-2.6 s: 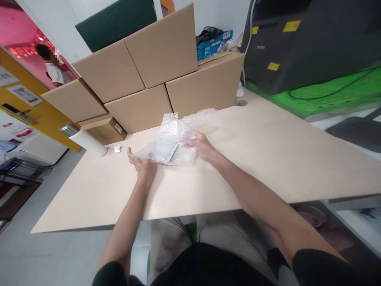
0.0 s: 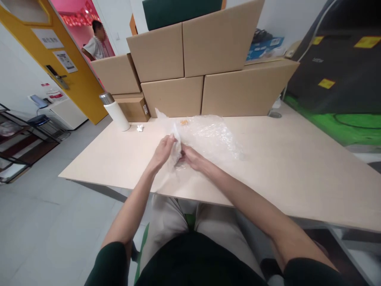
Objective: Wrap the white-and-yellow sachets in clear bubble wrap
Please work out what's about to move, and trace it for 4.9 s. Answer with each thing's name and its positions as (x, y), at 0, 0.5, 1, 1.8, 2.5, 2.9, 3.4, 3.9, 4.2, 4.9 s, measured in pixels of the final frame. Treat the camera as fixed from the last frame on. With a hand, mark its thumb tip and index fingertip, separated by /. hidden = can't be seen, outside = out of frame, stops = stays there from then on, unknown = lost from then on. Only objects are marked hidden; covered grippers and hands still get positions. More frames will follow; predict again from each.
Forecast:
clear bubble wrap sheet: (193, 139) (202, 138) (208, 136) (214, 135) (201, 155) (198, 154) (199, 154) (198, 153) (198, 152) (201, 148)
white-and-yellow sachet: (177, 149) (184, 143) (198, 144) (214, 140) (200, 152) (197, 150) (198, 148) (197, 148) (198, 150) (195, 146)
left hand: (173, 135)/(176, 144) (188, 150)/(188, 149) (191, 134)/(191, 130) (224, 145)/(223, 135) (187, 138)/(180, 134) (188, 137)/(184, 134) (198, 164)/(194, 138) (197, 166)/(192, 140) (193, 169)/(191, 141) (207, 173)/(204, 148)
right hand: (176, 142)/(172, 151) (191, 145)/(188, 148) (203, 134)/(198, 140) (214, 132)/(221, 133) (202, 135)/(208, 140) (198, 143)/(199, 134) (199, 157)/(201, 136) (201, 161)/(200, 141) (205, 166)/(203, 141) (216, 141)/(213, 136)

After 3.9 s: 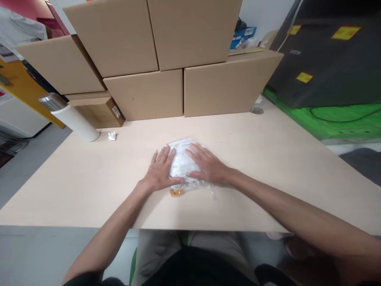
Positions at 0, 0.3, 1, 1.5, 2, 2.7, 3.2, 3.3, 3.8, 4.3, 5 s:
clear bubble wrap sheet: (183, 165) (184, 164) (187, 161) (178, 156) (178, 146) (170, 153) (168, 153) (167, 154) (165, 152) (165, 155) (174, 155)
white-and-yellow sachet: (182, 160) (184, 161) (180, 159) (167, 159) (155, 159) (156, 161) (134, 167) (127, 169) (127, 168) (123, 172) (152, 162)
left hand: (184, 181)/(175, 149) (180, 186)/(175, 150) (196, 190)/(190, 160) (150, 158)/(155, 148) (144, 176)/(130, 166) (141, 174)/(139, 179) unknown
right hand: (189, 176)/(185, 151) (194, 181)/(188, 150) (203, 154)/(199, 144) (188, 150)/(185, 141) (206, 148)/(204, 143) (209, 152)/(208, 148) (209, 152)/(208, 148) (209, 152)/(208, 148) (178, 152)/(173, 143) (129, 173)/(135, 178) (167, 172)/(165, 170)

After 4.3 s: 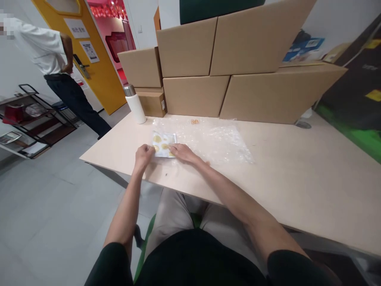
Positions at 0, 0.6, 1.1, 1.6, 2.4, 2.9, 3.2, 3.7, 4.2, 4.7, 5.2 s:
clear bubble wrap sheet: (199, 141) (209, 141) (208, 143) (222, 140) (218, 136) (227, 136) (240, 174) (219, 173) (233, 166) (217, 151) (217, 151)
white-and-yellow sachet: (164, 145) (189, 142) (189, 145) (218, 149) (222, 141) (229, 143) (243, 170) (226, 171) (239, 159) (220, 147) (219, 146)
left hand: (153, 148)/(152, 151) (202, 145)/(197, 145) (181, 143)/(176, 138) (210, 136)/(210, 132) (231, 156)/(232, 147) (227, 150)/(228, 137) (215, 135)/(215, 119) (202, 133)/(204, 136) unknown
right hand: (169, 146)/(171, 153) (200, 153)/(199, 151) (191, 138)/(191, 147) unknown

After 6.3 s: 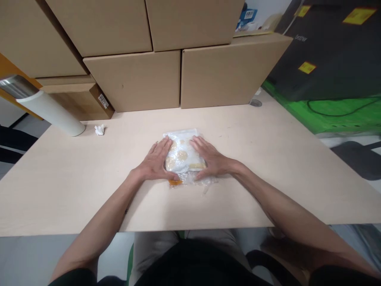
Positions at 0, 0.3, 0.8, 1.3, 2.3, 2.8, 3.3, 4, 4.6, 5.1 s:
clear bubble wrap sheet: (185, 156) (185, 157) (186, 156) (187, 154) (190, 143) (172, 150) (175, 148) (172, 147) (171, 150) (171, 153)
white-and-yellow sachet: (183, 152) (183, 151) (185, 154) (188, 154) (167, 160) (167, 160) (169, 161) (123, 169) (114, 178) (145, 176)
left hand: (178, 179)/(172, 140) (176, 177)/(172, 140) (175, 172)/(168, 140) (193, 178)/(195, 160) (167, 174)/(152, 158) (101, 184)/(82, 177) (149, 164)/(148, 173) (108, 176)/(105, 176) (107, 170)/(107, 174) (166, 168)/(166, 168)

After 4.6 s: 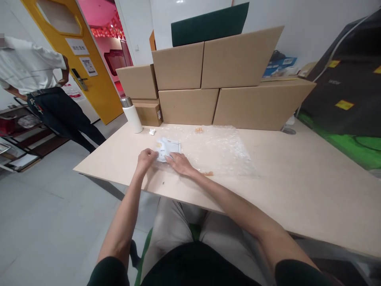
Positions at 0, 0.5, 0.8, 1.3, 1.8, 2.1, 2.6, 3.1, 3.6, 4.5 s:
clear bubble wrap sheet: (202, 150) (204, 148) (207, 149) (213, 146) (222, 149) (219, 149) (234, 177) (211, 159) stops
white-and-yellow sachet: (168, 150) (188, 152) (189, 152) (203, 153) (223, 153) (221, 153) (238, 172) (213, 154) (212, 152) (211, 147)
left hand: (157, 152)/(155, 156) (199, 157)/(197, 160) (196, 163)/(195, 160) (200, 151)/(191, 140) (243, 167)/(235, 156) (245, 171)/(234, 157) (204, 140)/(212, 143) (202, 150)/(190, 140) (210, 162)/(198, 142) (200, 172)/(201, 142)
right hand: (166, 156)/(167, 159) (196, 158)/(196, 159) (195, 154)/(193, 155) (203, 148)/(198, 151) (242, 156)/(237, 153) (223, 143)/(228, 146) (234, 153)/(229, 150) (218, 143)/(221, 143) (212, 149)/(214, 140) (214, 174)/(212, 145)

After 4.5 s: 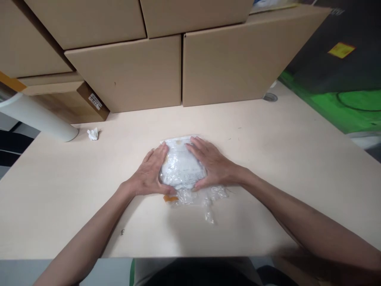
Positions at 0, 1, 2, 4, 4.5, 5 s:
clear bubble wrap sheet: (185, 173) (191, 163) (180, 159) (177, 158) (174, 165) (167, 172)
white-and-yellow sachet: (182, 164) (188, 162) hidden (119, 180) (119, 182) (106, 196)
left hand: (174, 193)/(168, 145) (191, 189)/(190, 168) unknown
right hand: (194, 190)/(184, 145) (208, 156)/(209, 153) (221, 140)/(217, 126) unknown

